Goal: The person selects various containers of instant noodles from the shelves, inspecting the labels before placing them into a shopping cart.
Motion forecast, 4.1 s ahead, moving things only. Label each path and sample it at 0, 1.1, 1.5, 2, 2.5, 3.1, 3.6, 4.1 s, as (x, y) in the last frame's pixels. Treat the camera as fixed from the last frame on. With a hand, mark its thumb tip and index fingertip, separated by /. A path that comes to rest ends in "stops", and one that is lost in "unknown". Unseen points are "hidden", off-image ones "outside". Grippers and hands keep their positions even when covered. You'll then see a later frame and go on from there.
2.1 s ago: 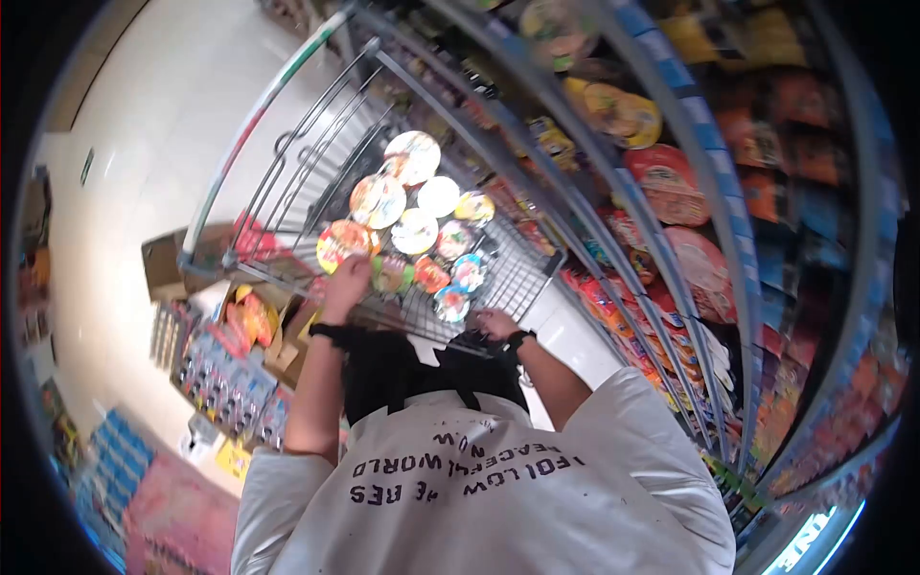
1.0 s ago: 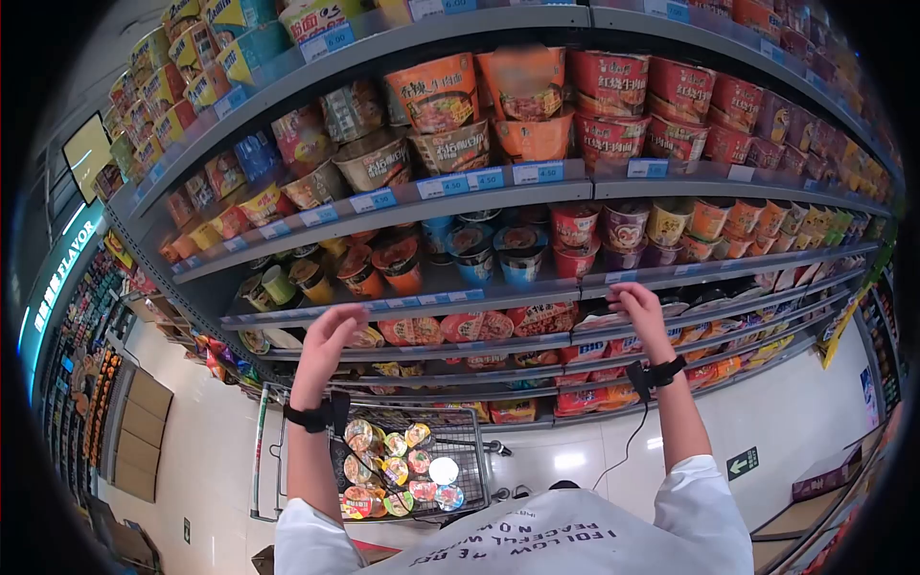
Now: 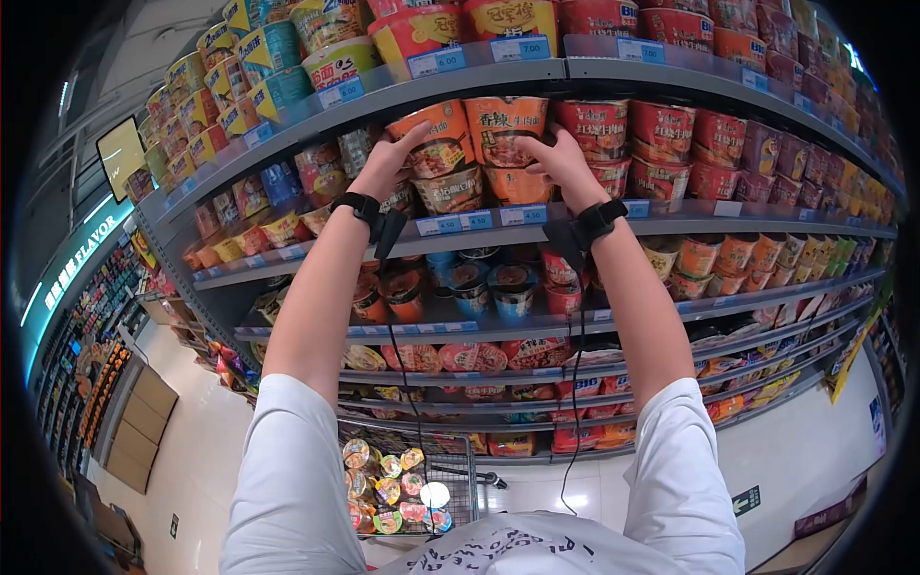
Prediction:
orange instant noodle bowl: (433, 138) (406, 508) (355, 542) (306, 530) (302, 503) (310, 462) (306, 468) (360, 488)
orange instant noodle bowl: (507, 131) (476, 473) (405, 501) (352, 503) (349, 488) (348, 496) (349, 498) (368, 510)
left hand: (428, 127)/(418, 131) (382, 526)/(393, 501) (314, 559)/(334, 538) (277, 532)/(291, 517) (268, 494)/(283, 481) (274, 472)/(290, 465) (265, 487)/(284, 471) (347, 502)/(351, 490)
right hand: (519, 140)/(541, 126) (495, 503)/(482, 472) (418, 475)/(411, 488) (348, 488)/(355, 477) (347, 485)/(361, 465) (347, 489)/(358, 476) (340, 488)/(354, 473) (368, 488)/(364, 494)

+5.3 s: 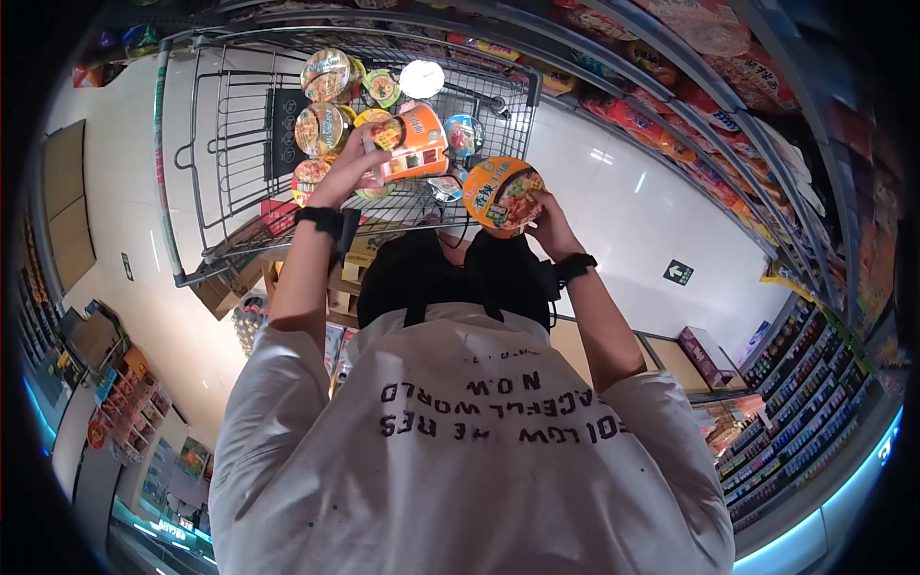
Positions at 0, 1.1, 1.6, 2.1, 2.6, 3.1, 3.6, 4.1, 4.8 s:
orange instant noodle bowl: (413, 144) (263, 274) (281, 272) (273, 261) (273, 306) (256, 329) (263, 311) (294, 288) (304, 314)
orange instant noodle bowl: (503, 196) (414, 299) (477, 283) (440, 288) (454, 362) (446, 351) (446, 352) (447, 327) (456, 348)
left hand: (387, 158)/(378, 132) (209, 322)/(256, 244) (208, 296)/(257, 242) (204, 295)/(248, 238) (204, 338)/(244, 281) (189, 383)/(231, 278) (198, 327)/(217, 297) (215, 293)/(270, 253) (243, 348)/(284, 275)
right hand: (536, 192)/(522, 184) (487, 391)/(439, 254) (585, 341)/(512, 238) (522, 359)/(494, 264) (510, 459)/(495, 305) (482, 438)/(472, 328) (502, 409)/(487, 332) (523, 384)/(471, 296) (581, 410)/(505, 317)

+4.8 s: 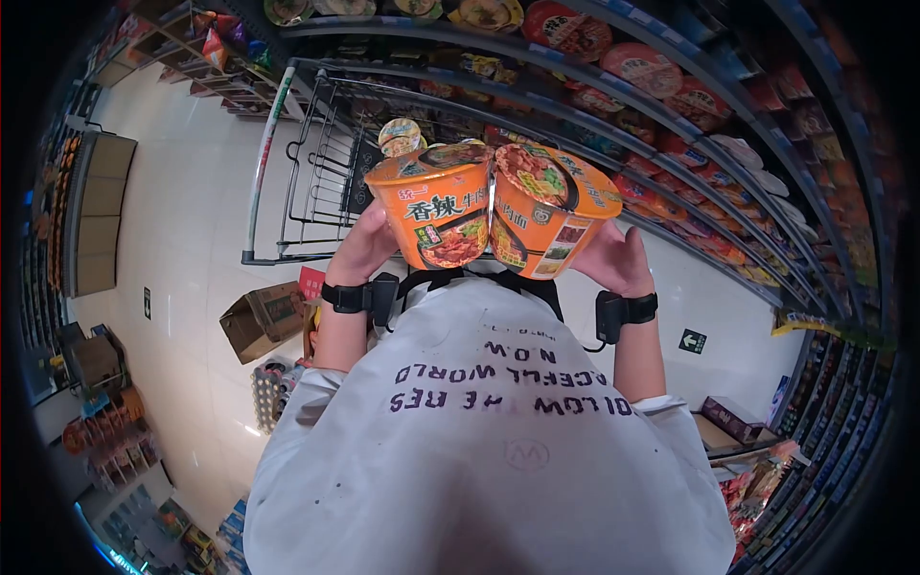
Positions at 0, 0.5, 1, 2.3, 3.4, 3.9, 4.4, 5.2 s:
orange instant noodle bowl: (433, 204) (463, 225) (385, 240) (393, 208) (369, 227) (370, 226) (367, 224) (410, 223)
orange instant noodle bowl: (549, 208) (564, 236) (588, 192) (459, 187) (373, 176) (377, 172) stops
left hand: (380, 209)/(416, 187) (395, 229)/(442, 207) (305, 254)/(337, 234) (376, 213)/(380, 211) (364, 230)/(344, 222) (361, 226)/(351, 219) (356, 221)/(336, 222) (596, 25)/(592, 11)
right hand: (637, 222)/(575, 190) (616, 237)/(577, 224) (636, 187)/(597, 178) (487, 179)/(468, 181) (388, 172)/(391, 164) (398, 169)/(402, 168) (477, 251)/(483, 251) (723, 178)/(717, 172)

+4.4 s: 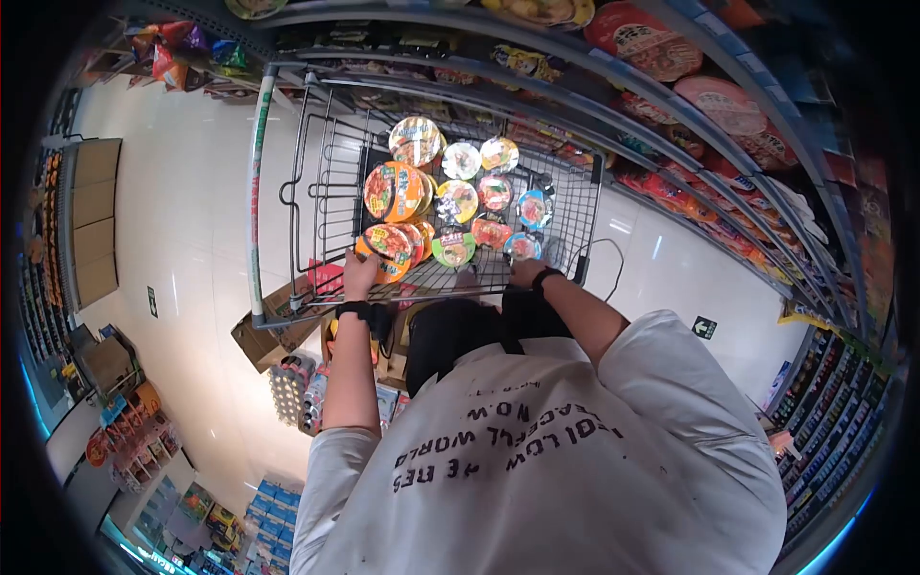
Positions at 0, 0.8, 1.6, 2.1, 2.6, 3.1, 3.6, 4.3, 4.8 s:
red mini noodle cup: hidden (848, 137) (848, 126) (843, 116) (829, 201) (716, 212) (664, 255) (678, 243) (687, 246)
purple mini noodle cup: hidden (865, 183) (865, 172) (863, 166) (847, 257) (769, 267) (721, 255) (737, 261) (742, 274)
left hand: (374, 254)/(349, 250) (755, 144)/(751, 107) unknown
right hand: (509, 278)/(515, 275) (776, 235)/(772, 227) (881, 227)/(893, 227) (883, 221)/(890, 226) (873, 326)/(879, 302) (831, 320)/(811, 275) (801, 295)/(777, 267) (800, 314)/(782, 277) (800, 320)/(785, 293)

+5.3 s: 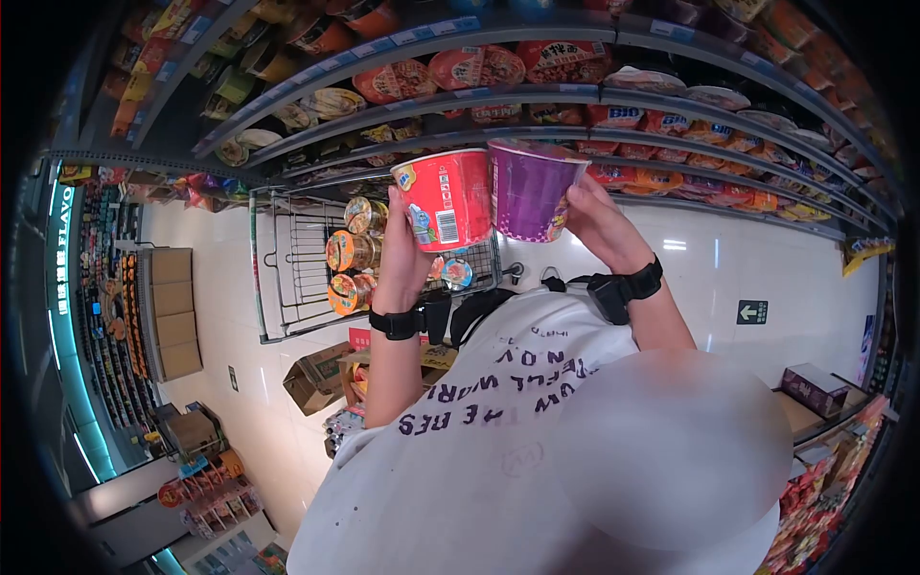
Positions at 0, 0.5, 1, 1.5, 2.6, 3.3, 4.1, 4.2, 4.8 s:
red mini noodle cup: (444, 200) (442, 214) (422, 245) (396, 297) (365, 283) (387, 244) (394, 241) stops
purple mini noodle cup: (533, 191) (530, 203) (497, 222) (440, 260) (401, 234) (444, 200) (450, 216) stops
left hand: (390, 188)/(428, 173) (378, 194)/(434, 178) (361, 229)/(403, 211) (352, 291)/(381, 276) (358, 264)/(373, 262) (379, 230)/(390, 234) (385, 227)/(395, 231) stops
right hand: (573, 183)/(547, 164) (581, 183)/(545, 179) (538, 225)/(511, 198) (454, 245)/(444, 233) (395, 229)/(415, 205) (431, 210)/(460, 193) (448, 236)/(457, 234) (449, 235)/(454, 234) (469, 224)/(474, 223)

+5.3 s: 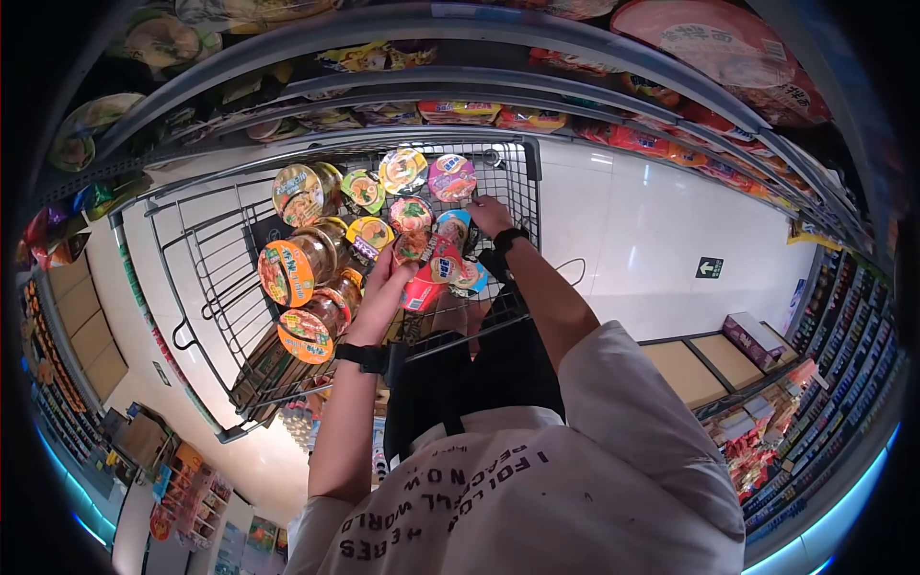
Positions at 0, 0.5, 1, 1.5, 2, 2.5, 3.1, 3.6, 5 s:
red mini noodle cup: (428, 273) (480, 262) (494, 203) (494, 192) (498, 205) (490, 166) (485, 160) stops
left hand: (413, 265)/(410, 242) (465, 268)/(468, 227) (465, 183)/(475, 160) (460, 187)/(460, 161) (452, 192)/(456, 166) (449, 195)/(451, 165) (461, 233)/(453, 209) (466, 262)/(455, 229) (427, 372)/(427, 361)
right hand: (464, 206)/(471, 209) (480, 268)/(475, 255) (498, 209)/(503, 206) (497, 199)/(497, 197) (503, 212)/(500, 210) (496, 171)/(497, 172) (492, 164)/(491, 170) (457, 221)/(461, 213) (537, 290)/(533, 271)

